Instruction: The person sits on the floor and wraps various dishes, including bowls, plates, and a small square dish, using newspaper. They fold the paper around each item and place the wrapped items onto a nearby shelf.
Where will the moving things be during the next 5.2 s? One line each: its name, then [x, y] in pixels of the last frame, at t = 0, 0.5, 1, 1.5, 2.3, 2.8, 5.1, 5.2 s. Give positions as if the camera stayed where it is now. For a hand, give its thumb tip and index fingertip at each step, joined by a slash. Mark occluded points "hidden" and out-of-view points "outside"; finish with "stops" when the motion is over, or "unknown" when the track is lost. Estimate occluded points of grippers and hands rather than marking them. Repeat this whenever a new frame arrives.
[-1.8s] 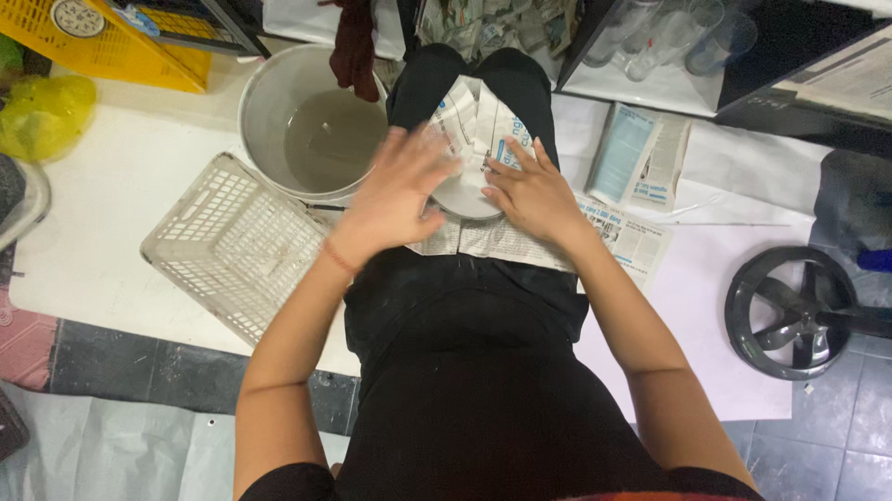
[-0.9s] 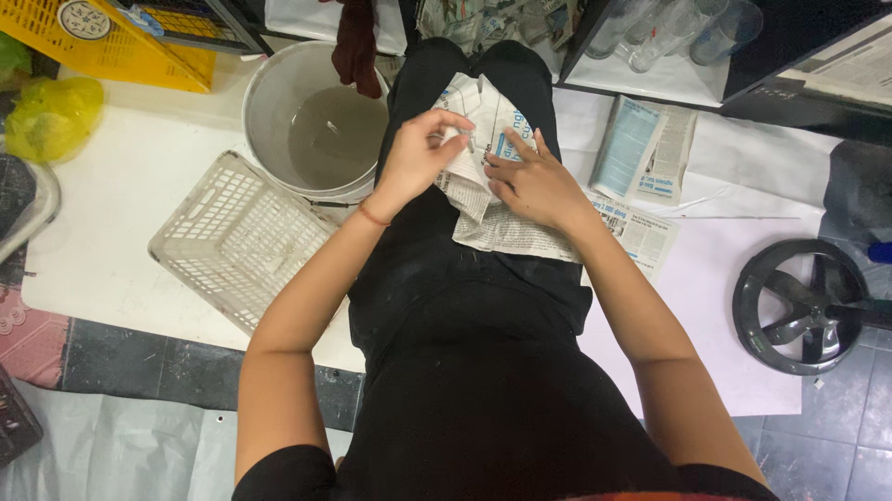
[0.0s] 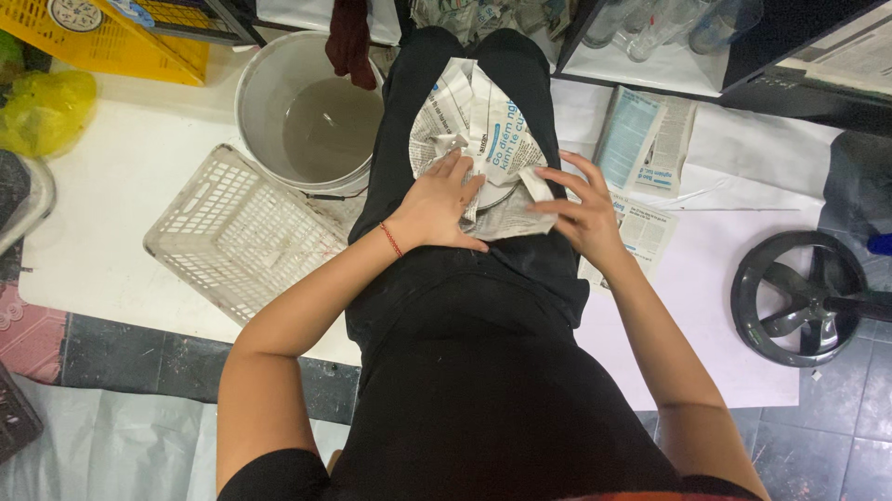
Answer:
newspaper sheet with blue headline: [481, 150] [466, 139] [468, 135] [475, 138] [475, 140] [471, 139] outside outside
left hand: [482, 251]/[476, 178] [487, 211]/[479, 168] [469, 201]/[462, 150] [493, 224]/[481, 160] [490, 212]/[490, 167] [441, 200]/[423, 178] outside outside
right hand: [543, 214]/[530, 210] [480, 131]/[488, 128] [483, 156]/[492, 101] [475, 60]/[469, 83] [468, 90]/[466, 83] [488, 83]/[488, 72] outside outside

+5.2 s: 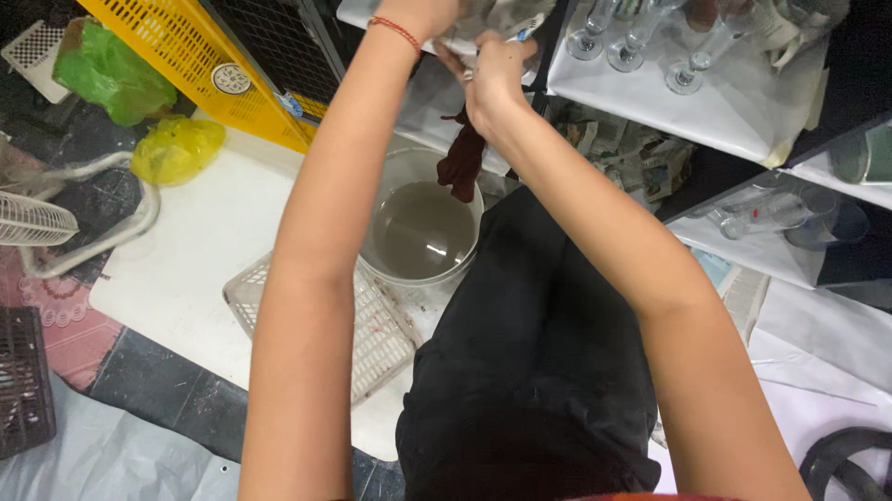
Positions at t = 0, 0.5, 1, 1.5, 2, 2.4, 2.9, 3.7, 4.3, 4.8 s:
newspaper sheet with blue headline: [488, 21] [474, 10] [512, 3] outside outside outside hidden hidden hidden hidden
white bowl with colorful pattern: hidden hidden hidden hidden outside outside [733, 212] [486, 184] [522, 232] [547, 294]
green newspaper sheet with red lettering: hidden hidden hidden hidden hidden hidden hidden hidden [598, 175] [623, 258]
left hand: [469, 16]/[465, 6] [488, 9]/[479, 10] [540, 10]/outside [582, 120]/[556, 90] outside outside [704, 206]/[709, 203] [477, 195]/[486, 186] [503, 239]/[506, 244] [525, 295]/[546, 289]
right hand: [479, 40]/[507, 32] outside [501, 99]/[498, 74] [804, 225]/[807, 211] outside outside [782, 223]/[786, 201] [567, 138]/[582, 112] [623, 188]/[625, 192] [642, 295]/[647, 273]

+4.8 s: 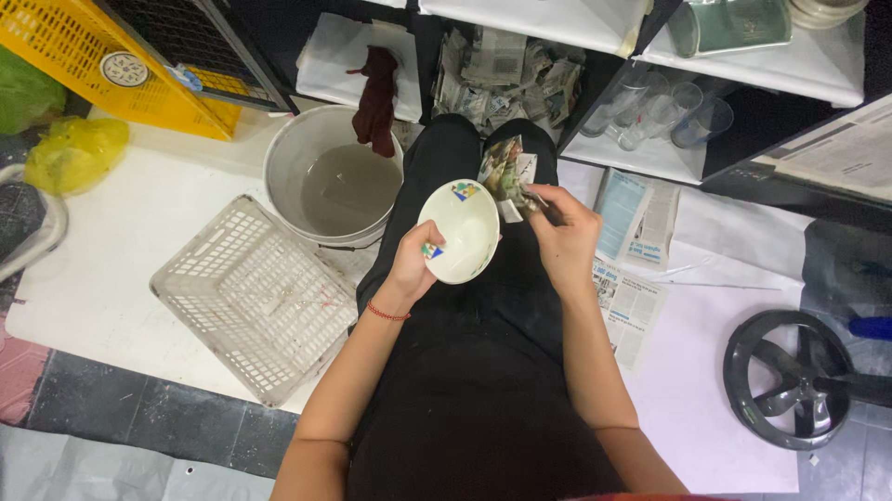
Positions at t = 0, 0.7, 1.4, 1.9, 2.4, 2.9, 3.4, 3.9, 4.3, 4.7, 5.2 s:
white bowl with colorful pattern: [459, 231] [510, 290] [514, 287] [461, 265] [422, 252] [432, 245] [432, 249] [504, 229] [486, 226] [474, 223] [489, 239]
green newspaper sheet with red lettering: [509, 177] [521, 197] [538, 192] [537, 207] [529, 249] [531, 225] [527, 193] [547, 186] [546, 195] [528, 235] [517, 244]
left hand: [439, 236]/[457, 227] [480, 283]/[505, 216] [485, 277]/[512, 259] [441, 263]/[456, 255] [402, 251]/[410, 243] [409, 245]/[414, 244] [412, 238]/[428, 223] [469, 206]/[495, 199] [452, 205]/[480, 197] [452, 207]/[487, 196] [473, 221]/[490, 210]
right hand: [532, 208]/[530, 186] [534, 227]/[538, 218] [546, 221]/[560, 225] [573, 216]/[608, 200] [574, 235]/[597, 214] [595, 221]/[589, 205] [585, 191]/[574, 191] [589, 224]/[581, 198] [582, 232]/[567, 224] [587, 254]/[571, 215] [560, 257]/[540, 201]

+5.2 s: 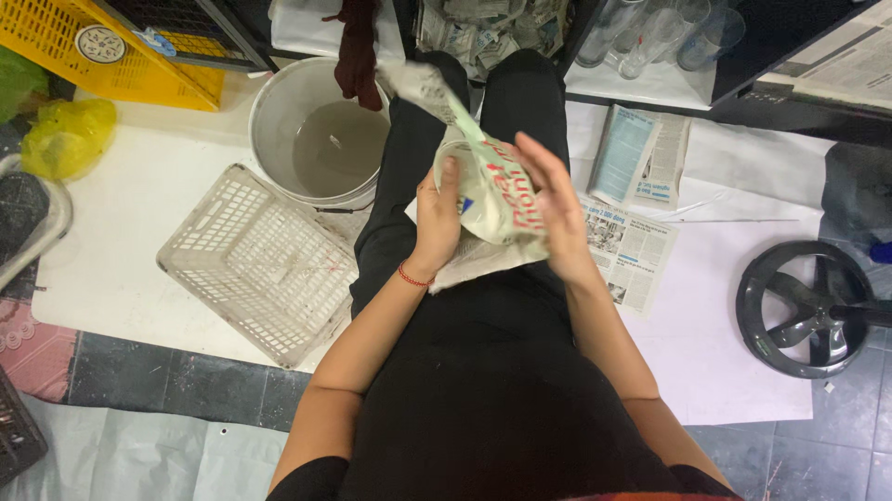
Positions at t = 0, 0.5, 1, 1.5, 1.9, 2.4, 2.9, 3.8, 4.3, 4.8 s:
white bowl with colorful pattern: [475, 188] [508, 175] [544, 163] [520, 157] [501, 158] [500, 183] [517, 159] [535, 175] [539, 156] [531, 155]
green newspaper sheet with red lettering: [502, 188] [479, 134] [498, 149] [500, 130] [486, 137] [489, 152] [504, 140] [540, 129] [529, 132] [527, 134]
left hand: [456, 170]/[475, 157] [481, 164]/[470, 131] [442, 206]/[426, 148] [523, 248]/[500, 177] [502, 210]/[513, 186] [494, 204]/[500, 174] [513, 213]/[524, 174] [523, 226]/[516, 226] [524, 223]/[515, 213] [531, 194]/[520, 184]
right hand: [547, 197]/[525, 140] [517, 190]/[523, 157] [565, 168]/[562, 148] [553, 178]/[547, 155] [536, 180]/[538, 139] [586, 188]/[526, 162] [519, 190]/[529, 154] [630, 187]/[575, 139] [538, 182]/[538, 154] [534, 196]/[542, 157]

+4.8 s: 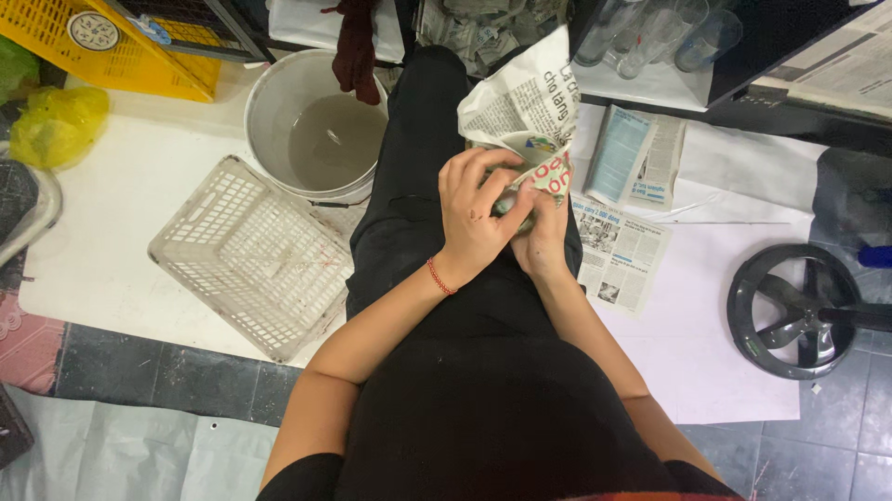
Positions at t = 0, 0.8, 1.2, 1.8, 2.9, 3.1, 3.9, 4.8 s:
green newspaper sheet with red lettering: [527, 128] [513, 159] [519, 200] [508, 201] [363, 79] [328, 25] outside outside
left hand: [530, 187]/[520, 177] [462, 113]/[470, 98] [507, 195]/[522, 187] [493, 223]/[504, 206] unknown
right hand: [533, 191]/[541, 152] [539, 178]/[541, 154] [530, 188]/[529, 159] [523, 176]/[521, 164] [374, 54]/[368, 41] outside outside outside

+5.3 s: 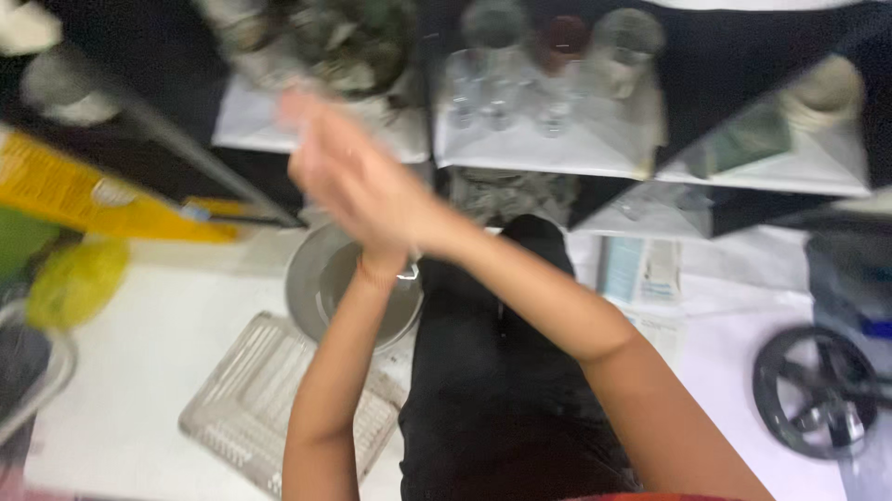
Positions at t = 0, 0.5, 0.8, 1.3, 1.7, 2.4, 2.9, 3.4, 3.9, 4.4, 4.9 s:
dark red cloth: [395, 213] [395, 213] [395, 213] [395, 213] [423, 225] [419, 241] [408, 184] stops
folded newspaper piece with photo and blue text: hidden hidden hidden hidden hidden hidden hidden hidden [569, 210] [641, 299] [562, 317]
left hand: [410, 187]/[385, 161] [729, 278]/[761, 228] [752, 281]/[797, 235] [467, 269]/[468, 247] [416, 312]/[406, 304] [411, 211]/[400, 213] [435, 226]/[424, 210] [460, 238]/[434, 215] [531, 243]/[510, 221] [606, 322]/[609, 303] [575, 330]/[575, 338]
right hand: [349, 173]/[337, 124] [785, 231]/[784, 217] [817, 232]/[818, 217] [537, 276]/[530, 266] [428, 258]/[420, 257] [431, 236]/[427, 230] [519, 193]/[525, 183] [536, 182]/[542, 182] [600, 228]/[581, 233] [669, 346]/[672, 303] [650, 391]/[701, 363]

